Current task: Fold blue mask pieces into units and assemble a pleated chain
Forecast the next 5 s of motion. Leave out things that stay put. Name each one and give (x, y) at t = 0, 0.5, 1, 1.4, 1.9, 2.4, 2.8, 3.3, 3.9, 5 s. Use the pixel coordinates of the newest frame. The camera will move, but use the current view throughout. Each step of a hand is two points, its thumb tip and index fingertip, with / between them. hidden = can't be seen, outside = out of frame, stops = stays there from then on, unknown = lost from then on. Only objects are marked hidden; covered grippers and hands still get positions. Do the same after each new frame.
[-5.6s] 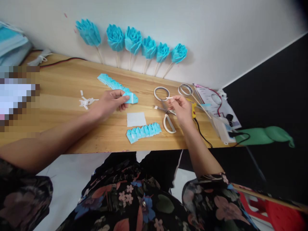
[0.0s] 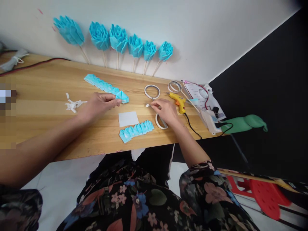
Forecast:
folded blue mask piece: (122, 98) (124, 100) (123, 100) (123, 100) (123, 101) (123, 101) (124, 99) (125, 102) (128, 103) (123, 99)
short white tape strip: (124, 101) (125, 104) (123, 104) (124, 105) (125, 105) (124, 105) (125, 103) (127, 106) (128, 107) hidden
short white tape strip: (152, 105) (152, 100) (127, 95) (127, 98) (125, 99) (123, 99) (125, 98) (127, 101) (129, 103) (123, 98)
left hand: (123, 101)/(118, 107) (124, 103)/(121, 108) (124, 101)/(120, 110) (123, 102)/(120, 110) (124, 103)/(120, 110) (123, 102)/(119, 109) (124, 102)/(121, 107) (126, 106)/(122, 109) (126, 105)/(124, 109) (128, 103)/(123, 107)
right hand: (153, 106)/(151, 107) (153, 101)/(151, 102) (131, 96)/(127, 99) (132, 100)/(128, 102) (130, 100)/(126, 101) (129, 104)/(123, 101) (129, 99)/(125, 92) (127, 101)/(123, 95) (129, 96)/(126, 92) (125, 104)/(130, 108)

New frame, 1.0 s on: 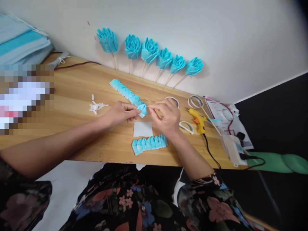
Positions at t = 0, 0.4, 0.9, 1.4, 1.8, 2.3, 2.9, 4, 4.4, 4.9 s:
short white tape strip: (148, 107) (147, 109) (145, 110) (143, 110) (145, 109) (146, 113) (149, 115) (144, 109) (145, 107) (146, 107)
left hand: (143, 112)/(137, 119) (142, 112)/(137, 120) (143, 113)/(138, 120) (142, 112)/(136, 119) (143, 112)/(138, 117) (144, 117)/(139, 118) (144, 116)/(141, 120) (146, 115)/(140, 117) (144, 112)/(139, 115) (142, 109)/(138, 112)
right hand: (151, 108)/(147, 110) (151, 111)/(146, 113) (149, 112)/(144, 112) (147, 116)/(142, 111) (148, 111)/(145, 102) (147, 112)/(143, 104) (150, 108)/(147, 102) (143, 115)/(147, 119) (146, 113)/(148, 117) (146, 114)/(149, 118)

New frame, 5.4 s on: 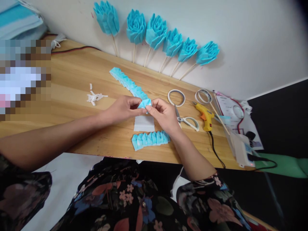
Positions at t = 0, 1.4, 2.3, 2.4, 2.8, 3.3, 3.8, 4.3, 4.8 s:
folded blue mask piece: (145, 105) (149, 112) (148, 113) (148, 114) (146, 115) (149, 109) (146, 101) (147, 105) (147, 106)
short white tape strip: (148, 103) hidden hidden hidden hidden (151, 109) (149, 101) hidden hidden
left hand: (149, 111)/(143, 113) (148, 115)/(138, 118) (147, 112)/(144, 113) (148, 111)/(144, 111) (149, 112)/(139, 111) (147, 107)/(141, 109) (150, 109)/(142, 109) (148, 112)/(141, 113) (146, 113)/(138, 113)
right hand: (145, 107)/(149, 110) (142, 108)/(147, 112) (147, 105)/(149, 114) (146, 106)/(149, 114) (144, 109)/(146, 115) (156, 100)/(150, 111) (146, 107)/(151, 115) stops

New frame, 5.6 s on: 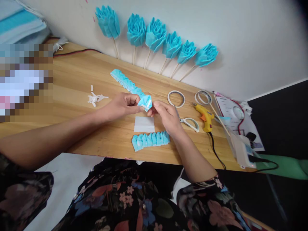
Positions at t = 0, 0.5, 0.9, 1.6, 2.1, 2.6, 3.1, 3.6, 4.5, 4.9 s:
folded blue mask piece: (145, 103) (146, 102) (145, 103) (146, 105) (146, 107) (146, 105) (146, 107) (146, 106) (145, 107) (145, 110)
left hand: (146, 110)/(139, 111) (149, 110)/(141, 111) (147, 108)/(138, 111) (146, 109)/(140, 113) (146, 114)/(142, 114) (142, 110)/(141, 113) (145, 111)/(140, 113) (144, 113)/(140, 114) (149, 114)/(146, 114) (147, 116)/(144, 117)
right hand: (154, 100)/(149, 113) (146, 108)/(150, 114) (148, 107)/(150, 114) (146, 110)/(151, 115) (145, 113)/(154, 116) (146, 111)/(148, 114) (145, 112)/(151, 115) (146, 112)/(152, 115) stops

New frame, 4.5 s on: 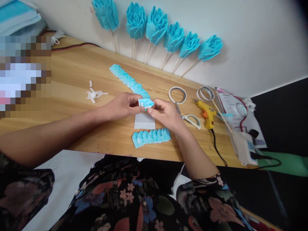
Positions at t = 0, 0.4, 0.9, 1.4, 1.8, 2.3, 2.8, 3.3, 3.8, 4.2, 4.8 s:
right hand: (146, 110)/(153, 113) (147, 111)/(154, 114) (149, 107)/(146, 114) (146, 111)/(153, 114) (148, 107)/(147, 113) (147, 110)/(150, 113) (147, 108)/(147, 112) (149, 108)/(147, 112) (149, 106)/(153, 110) (149, 104)/(150, 107) (147, 108)/(153, 112)

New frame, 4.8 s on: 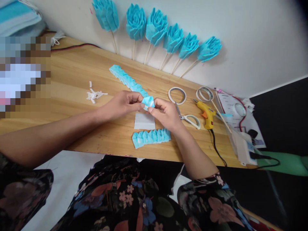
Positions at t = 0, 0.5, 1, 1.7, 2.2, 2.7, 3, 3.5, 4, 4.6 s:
folded blue mask piece: (148, 103) (146, 99) (146, 100) (148, 97) (148, 98) (148, 99) (148, 100) (149, 100) (153, 95) (150, 95)
white tape backing scrap: hidden hidden hidden hidden hidden hidden hidden (145, 103) (138, 91) (96, 85)
left hand: (150, 108)/(143, 109) (145, 102)/(138, 104) (145, 104)/(138, 105) (145, 103)/(140, 107) (143, 103)/(142, 106) (143, 106)/(142, 107) (142, 106)/(142, 108) (142, 105)/(141, 109) (134, 91)/(132, 95) (97, 84)/(87, 91)
right hand: (147, 108)/(153, 112) (150, 105)/(150, 109) (149, 107)/(149, 111) (150, 104)/(151, 107) (149, 105)/(148, 109) (149, 106)/(148, 111) (149, 107)/(149, 112) (149, 107)/(149, 112) (155, 101)/(155, 106) (154, 101)/(153, 106)

